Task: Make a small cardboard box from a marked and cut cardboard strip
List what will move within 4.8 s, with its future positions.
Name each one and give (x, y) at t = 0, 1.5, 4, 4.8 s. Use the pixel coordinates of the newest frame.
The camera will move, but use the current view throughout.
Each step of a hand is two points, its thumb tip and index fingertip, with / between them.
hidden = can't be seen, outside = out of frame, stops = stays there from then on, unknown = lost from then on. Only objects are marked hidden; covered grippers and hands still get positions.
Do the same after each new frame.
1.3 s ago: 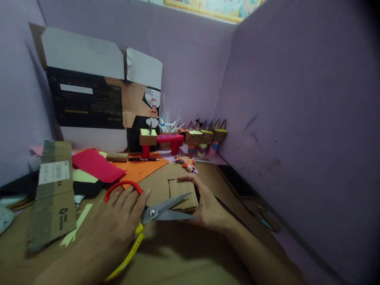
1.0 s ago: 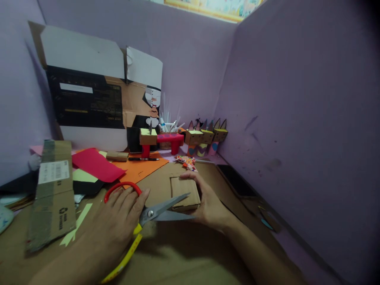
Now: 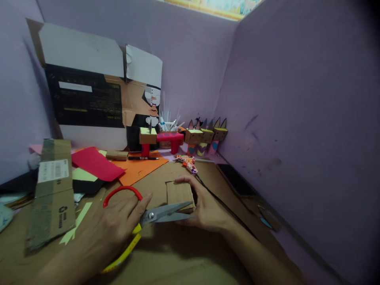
red and yellow scissors: (142, 219) (124, 199) (122, 207) (118, 206)
small cardboard box: (180, 198) (182, 197) hidden (153, 210)
left hand: (129, 216)/(151, 196) (123, 202)/(130, 193) (126, 215)/(129, 195) (143, 230)/(157, 191)
right hand: (175, 225)/(176, 183) (188, 217)/(182, 177) unknown

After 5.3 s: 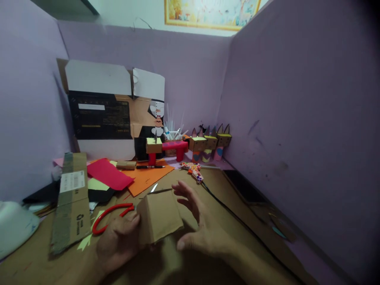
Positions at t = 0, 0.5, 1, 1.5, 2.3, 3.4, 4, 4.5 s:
small cardboard box: (159, 216) (169, 215) (165, 216) (163, 216) (161, 218) (168, 216) stops
left hand: (144, 215)/(156, 211) (152, 211)/(171, 216) (151, 207)/(156, 192) (152, 208)/(153, 198) (157, 210)/(155, 194) (160, 208)/(160, 193) (161, 213)/(157, 190) (167, 224)/(158, 191)
right hand: (178, 252)/(180, 182) (171, 241)/(168, 196) (166, 245)/(167, 198) (165, 256)/(169, 193) (167, 250)/(164, 201) (174, 234)/(166, 201) (175, 227)/(171, 202) (176, 230)/(175, 190)

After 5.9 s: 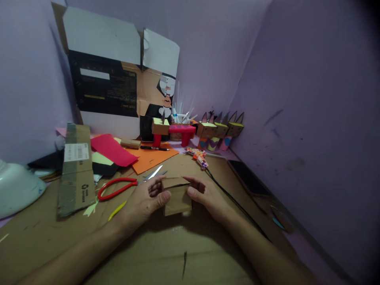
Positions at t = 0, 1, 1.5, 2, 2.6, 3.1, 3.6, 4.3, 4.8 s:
red and yellow scissors: (134, 188) (134, 188) (134, 188) (134, 188) (134, 188) (134, 188) (136, 187) (131, 177) (145, 191)
small cardboard box: (176, 196) (176, 197) (176, 196) (174, 192) (177, 191) (184, 199) (192, 185) (198, 180) (193, 188)
right hand: (186, 190)/(180, 179) (184, 218)/(184, 182) (185, 209)/(192, 195) (190, 208)/(181, 184) (182, 214)/(184, 177) (195, 185)/(169, 193) (202, 178)/(183, 179) (206, 173)/(189, 175) (201, 176)/(185, 181)

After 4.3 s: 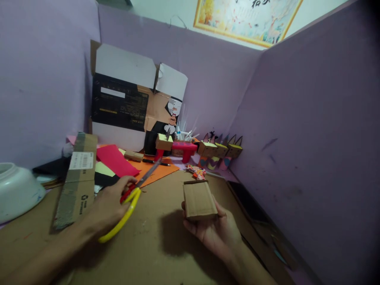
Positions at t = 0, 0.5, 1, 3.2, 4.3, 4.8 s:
red and yellow scissors: (133, 191) (145, 208) (148, 210) (147, 210) (147, 212) (139, 198)
small cardboard box: (199, 200) (193, 209) (187, 215) (193, 213) (191, 219) (192, 212)
left hand: (134, 198)/(137, 185) (137, 213)/(152, 189) (140, 211)/(156, 191) (143, 211)/(155, 192) (142, 210)/(154, 192) (134, 202)/(145, 189)
right hand: (206, 193)/(190, 194) (202, 196)/(186, 200) (198, 202)/(179, 207) (201, 201)/(196, 185) (192, 208)/(188, 192) (198, 201)/(186, 197)

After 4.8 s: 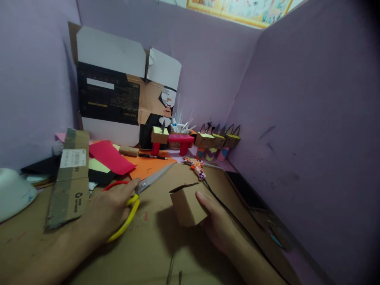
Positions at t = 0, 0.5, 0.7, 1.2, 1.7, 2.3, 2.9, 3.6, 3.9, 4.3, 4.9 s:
small cardboard box: (189, 204) (185, 208) (185, 206) (176, 212) (177, 217) (176, 217) (172, 207) (170, 205) (171, 206) (174, 208) (172, 210)
right hand: (195, 192)/(183, 189) (193, 191)/(171, 201) (193, 191)/(171, 199) (189, 201)/(187, 189) (185, 234)/(178, 194) (183, 240)/(176, 200) (187, 248)/(179, 186) (178, 220)/(171, 195) (179, 218)/(169, 200) (180, 231)/(175, 196) (179, 230)/(179, 192)

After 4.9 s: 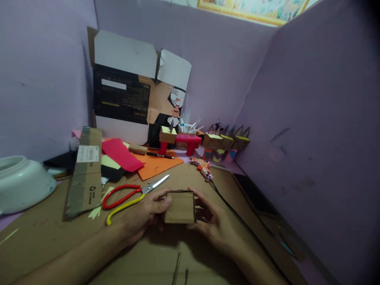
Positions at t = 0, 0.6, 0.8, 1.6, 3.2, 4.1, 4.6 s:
small cardboard box: (180, 207) (182, 209) (183, 210) (182, 205) (179, 199) stops
colorful patterned glue gun: (202, 167) (202, 167) (202, 167) (202, 167) (202, 167) (218, 157) (214, 191)
left hand: (175, 198)/(180, 190) (179, 212)/(182, 190) (180, 217)/(180, 190) (163, 217)/(167, 183) (166, 220)/(174, 217) (164, 219)/(174, 217) (169, 217)/(176, 219)
right hand: (186, 227)/(186, 190) (190, 221)/(189, 192) (192, 220)/(186, 198) (188, 227)/(192, 188) (210, 194)/(205, 185) (208, 171)/(214, 170) (216, 205)/(208, 206)

